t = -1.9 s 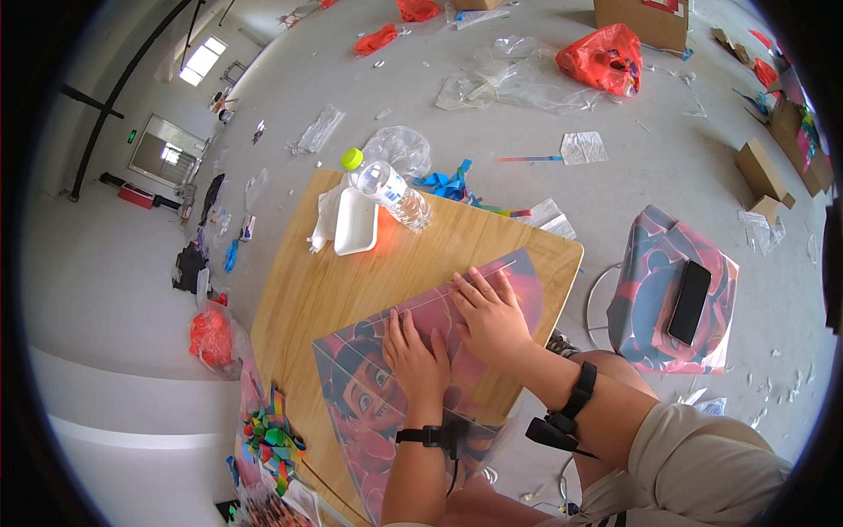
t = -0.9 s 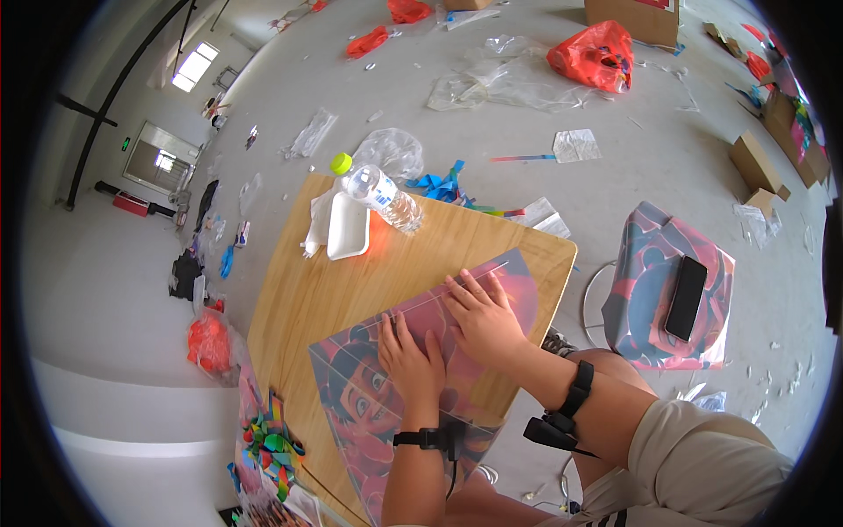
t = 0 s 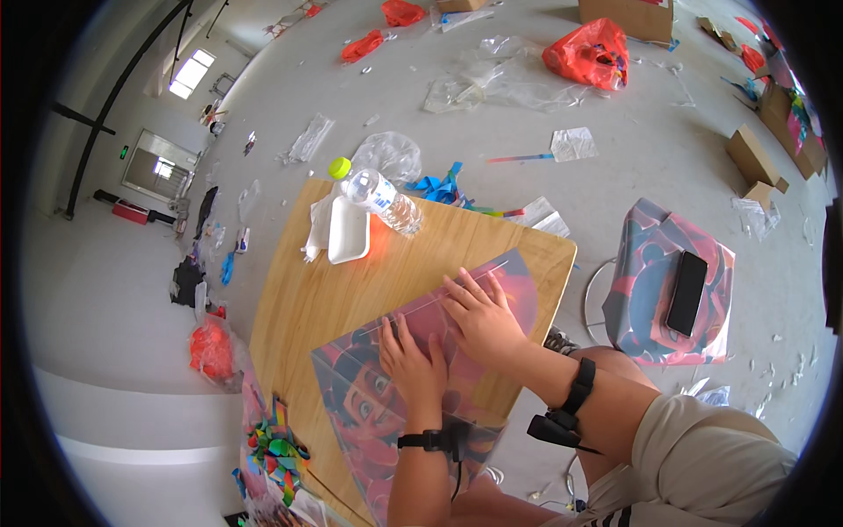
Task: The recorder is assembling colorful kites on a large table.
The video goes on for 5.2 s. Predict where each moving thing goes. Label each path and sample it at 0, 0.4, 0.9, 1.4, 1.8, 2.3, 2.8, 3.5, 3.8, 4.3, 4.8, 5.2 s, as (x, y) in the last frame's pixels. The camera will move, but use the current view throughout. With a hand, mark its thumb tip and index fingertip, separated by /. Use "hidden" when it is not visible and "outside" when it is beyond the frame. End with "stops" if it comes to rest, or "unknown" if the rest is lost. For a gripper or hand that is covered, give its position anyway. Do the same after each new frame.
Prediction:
left hand: (433, 337)/(399, 318) (357, 404)/(326, 382) outside outside outside outside outside outside outside stops
right hand: (455, 325)/(446, 296) (453, 341)/(436, 320) (450, 447)/(423, 444) (601, 514)/(588, 515) outside outside outside outside outside outside stops

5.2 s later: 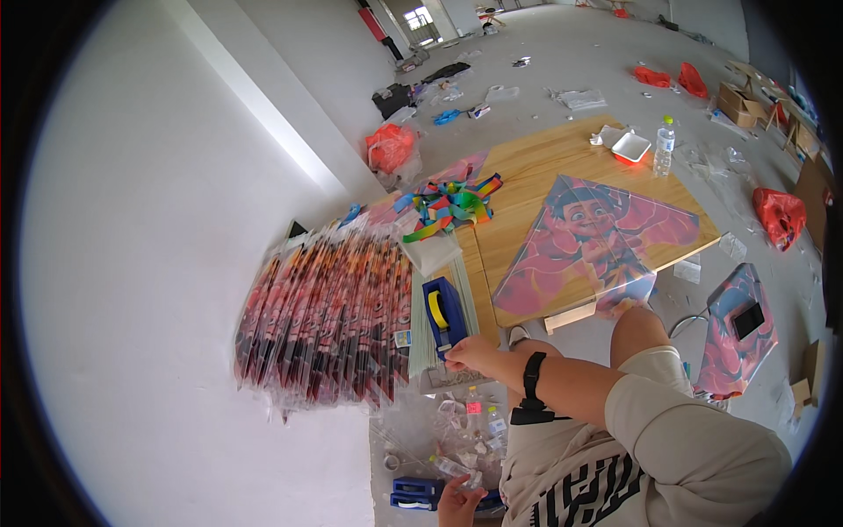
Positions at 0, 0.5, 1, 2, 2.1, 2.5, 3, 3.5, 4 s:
long strip of clear tape: (461, 423) (460, 425) (461, 423) (596, 337) (605, 333) (632, 329) (647, 314) (695, 264) (685, 225)
left hand: (476, 491)/(466, 479) (474, 493)/(463, 478) (478, 496)/(467, 482) (543, 413)/(536, 406) (548, 409)/(541, 402) (548, 398)/(541, 394) (549, 370)/(542, 362) (583, 282)/(579, 276) (599, 220)/(593, 213)
right hand: (444, 354)/(447, 360) (441, 355)/(446, 361) (443, 353)/(448, 358) (647, 267)/(650, 235) (658, 266)/(663, 229) (708, 290)/(713, 244) (734, 264)/(738, 260) (768, 251)/(773, 246) (752, 242)/(753, 245)

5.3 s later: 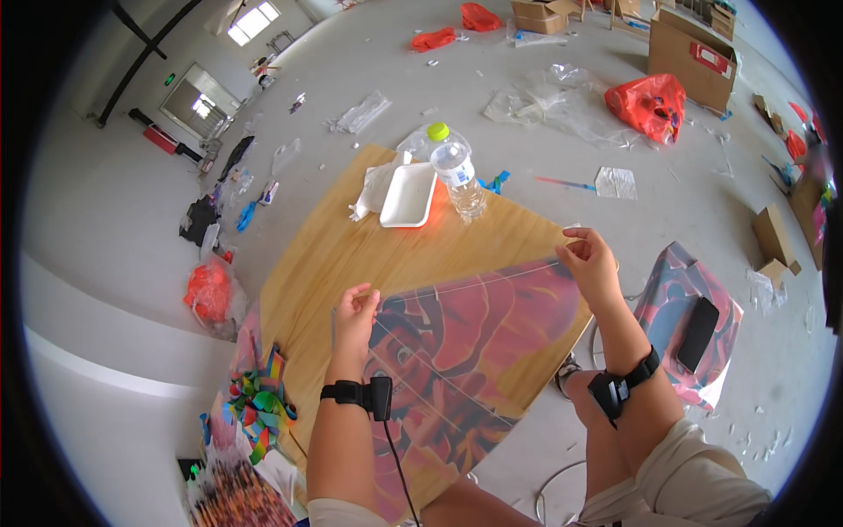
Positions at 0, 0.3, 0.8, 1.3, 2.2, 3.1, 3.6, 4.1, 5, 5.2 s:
left hand: (377, 292)/(370, 287) (380, 288)/(378, 288) (380, 291)/(375, 291) (385, 297)/(374, 289) (390, 299)/(380, 292) (388, 301)/(378, 295) (389, 300)/(379, 294) (388, 298)/(379, 293) (410, 309)/(403, 289) (424, 313)/(407, 293)
right hand: (559, 249)/(566, 237) (564, 249)/(567, 250) (561, 252)/(567, 237) (556, 256)/(559, 241) (556, 258)/(561, 248) stops

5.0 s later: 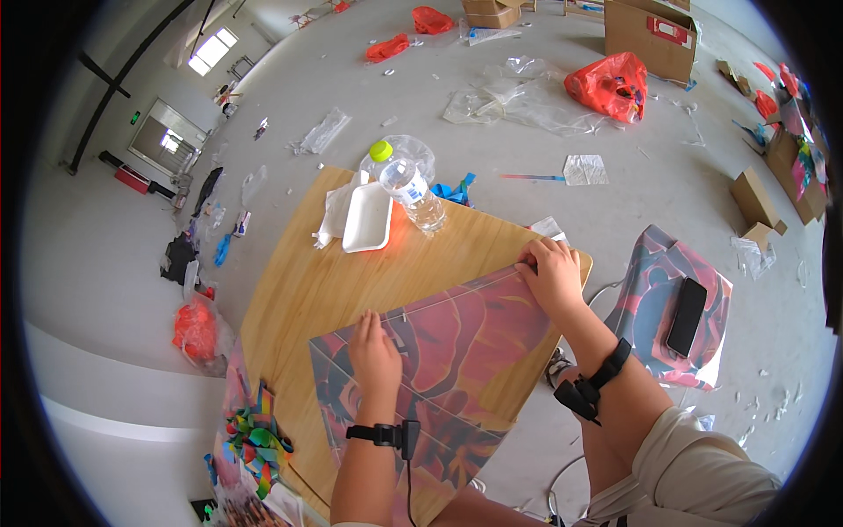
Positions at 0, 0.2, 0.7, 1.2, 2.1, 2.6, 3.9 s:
left hand: (384, 333)/(375, 314) (399, 335)/(380, 317) (410, 341)/(399, 312) (420, 336)/(392, 310) (429, 333)/(391, 311) (427, 335)/(401, 307) outside/(397, 525)
right hand: (523, 268)/(528, 260) (529, 264)/(530, 257) (472, 322)/(466, 290) (514, 306)/(514, 268) (429, 324)/(407, 314) (512, 311)/(480, 289) (582, 482)/(573, 477)

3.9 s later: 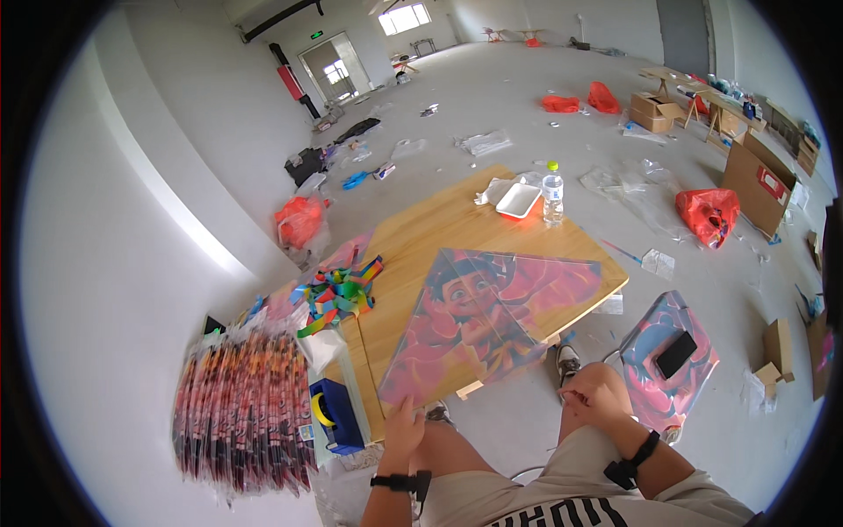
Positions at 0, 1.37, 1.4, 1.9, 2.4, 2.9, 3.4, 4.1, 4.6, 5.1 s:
short piece of clear tape: hidden hidden hidden (338, 447) (345, 459) (462, 411) (508, 362) (515, 258) stops
left hand: (420, 411)/(409, 395) (330, 433)/(336, 435) (332, 430)/(340, 434) (329, 444)/(339, 449) (352, 461)/(350, 461) (458, 419)/(459, 412) (507, 366)/(501, 356) (513, 266)/(502, 263) stops
right hand: (569, 397)/(564, 393) (529, 404)/(526, 407) (529, 404)/(525, 407) (540, 403)/(534, 406) (534, 404)/(530, 406) (471, 416)/(467, 402) (517, 363)/(515, 355) (522, 251)/(524, 250) (517, 256)/(521, 255) (519, 261)/(523, 259)

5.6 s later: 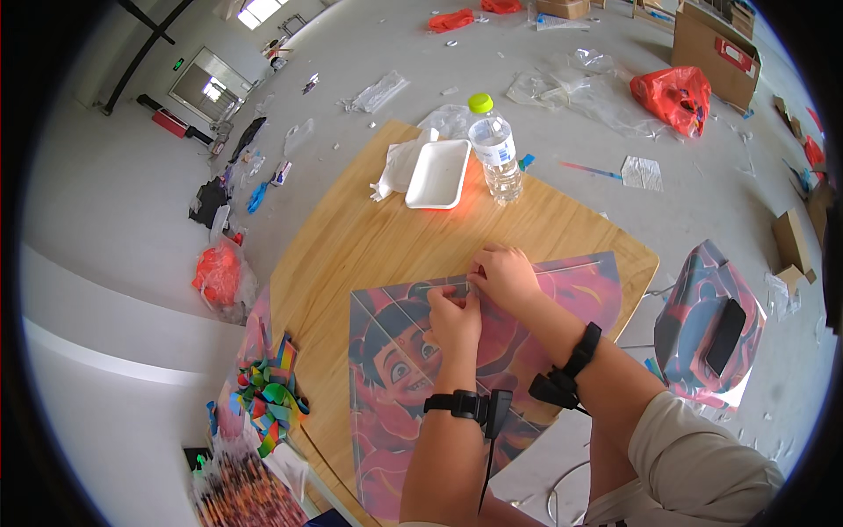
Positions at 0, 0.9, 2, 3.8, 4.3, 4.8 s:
short piece of clear tape: hidden hidden hidden outside outside (492, 526)
left hand: (472, 295)/(449, 292) (381, 453)/(374, 438) outside outside outside (490, 522)/(474, 516)
right hand: (474, 279)/(480, 273) (483, 310)/(472, 280) (609, 464)/(593, 467) outside outside outside

